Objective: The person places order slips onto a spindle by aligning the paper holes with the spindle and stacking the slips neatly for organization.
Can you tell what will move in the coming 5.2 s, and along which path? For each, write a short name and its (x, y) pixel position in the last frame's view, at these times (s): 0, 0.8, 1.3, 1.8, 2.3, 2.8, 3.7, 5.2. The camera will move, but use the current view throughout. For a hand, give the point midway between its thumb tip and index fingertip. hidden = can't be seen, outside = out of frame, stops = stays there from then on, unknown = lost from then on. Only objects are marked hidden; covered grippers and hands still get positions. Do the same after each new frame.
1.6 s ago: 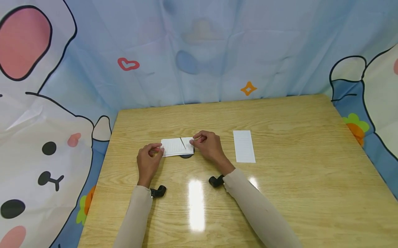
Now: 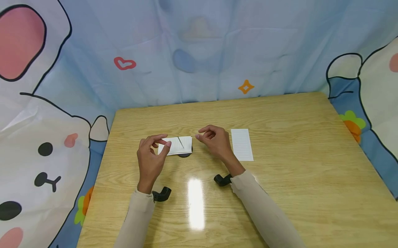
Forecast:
left hand: (181, 138) (194, 140) (200, 141) (207, 143) (214, 146) (221, 150) (230, 154) (242, 157)
right hand: (209, 134) (219, 132) (224, 133) (230, 136) (234, 139) (239, 138) (244, 135) (250, 131)

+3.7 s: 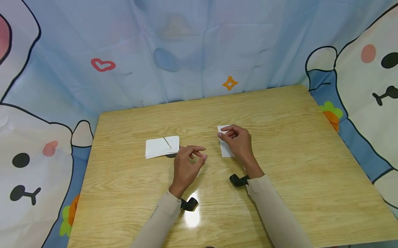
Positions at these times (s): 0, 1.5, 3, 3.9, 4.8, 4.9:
left hand: (217, 151) (228, 154) (235, 153) stops
right hand: (230, 132) (236, 127) stops

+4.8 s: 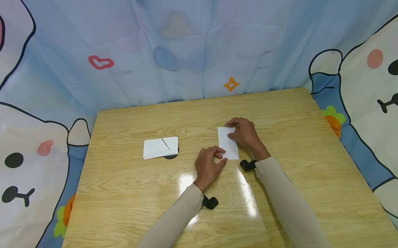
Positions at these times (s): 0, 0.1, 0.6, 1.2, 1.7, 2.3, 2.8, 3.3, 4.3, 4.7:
left hand: (236, 154) (236, 154) (236, 154) (236, 154) (236, 154) (235, 154) (234, 153) (233, 152) (232, 150) (229, 149)
right hand: (238, 130) (238, 130) (236, 130) (238, 131) (240, 134) (244, 133) stops

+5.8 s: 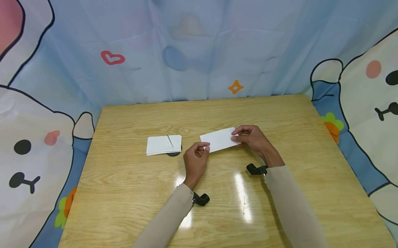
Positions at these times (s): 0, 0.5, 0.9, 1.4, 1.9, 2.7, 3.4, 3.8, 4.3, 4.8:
white lined order slip: (220, 140) (218, 139) (215, 138) (210, 136) (205, 135) (198, 133) (193, 130) (188, 130) (186, 129) (182, 128)
left hand: (220, 145) (217, 144) (214, 142) (209, 140) (204, 138) (195, 136) (189, 134) (186, 133) (183, 133) (179, 131)
right hand: (242, 136) (240, 136) (238, 135) (234, 133) (230, 132) (223, 131) (218, 128) (214, 127) (212, 127) (208, 126)

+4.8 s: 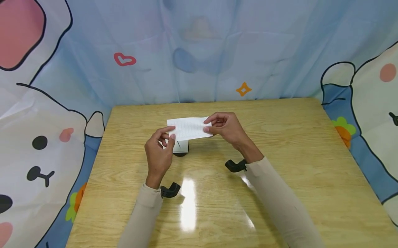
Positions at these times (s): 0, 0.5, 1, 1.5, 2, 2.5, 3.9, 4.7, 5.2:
white lined order slip: (190, 128) (186, 128) (181, 128) (176, 128) (173, 129) (170, 129) (163, 128) (164, 130) (165, 131)
left hand: (187, 132) (182, 131) (178, 131) (173, 131) (170, 131) (167, 130) (160, 129) (161, 131) (163, 132)
right hand: (215, 127) (211, 126) (207, 127) (202, 127) (199, 127) (196, 127) (190, 127) stops

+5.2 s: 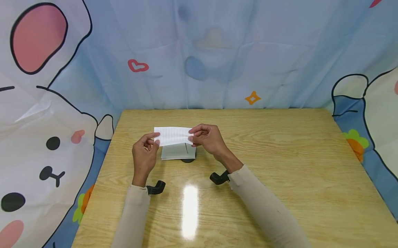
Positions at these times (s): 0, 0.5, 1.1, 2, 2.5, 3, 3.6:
white lined order slip: (174, 136) (175, 139) (177, 142) (178, 148) (179, 150) stops
left hand: (172, 137) (173, 139) (175, 142) (177, 148) (178, 149) stops
right hand: (201, 136) (202, 140) (202, 142) (202, 148) (202, 149) stops

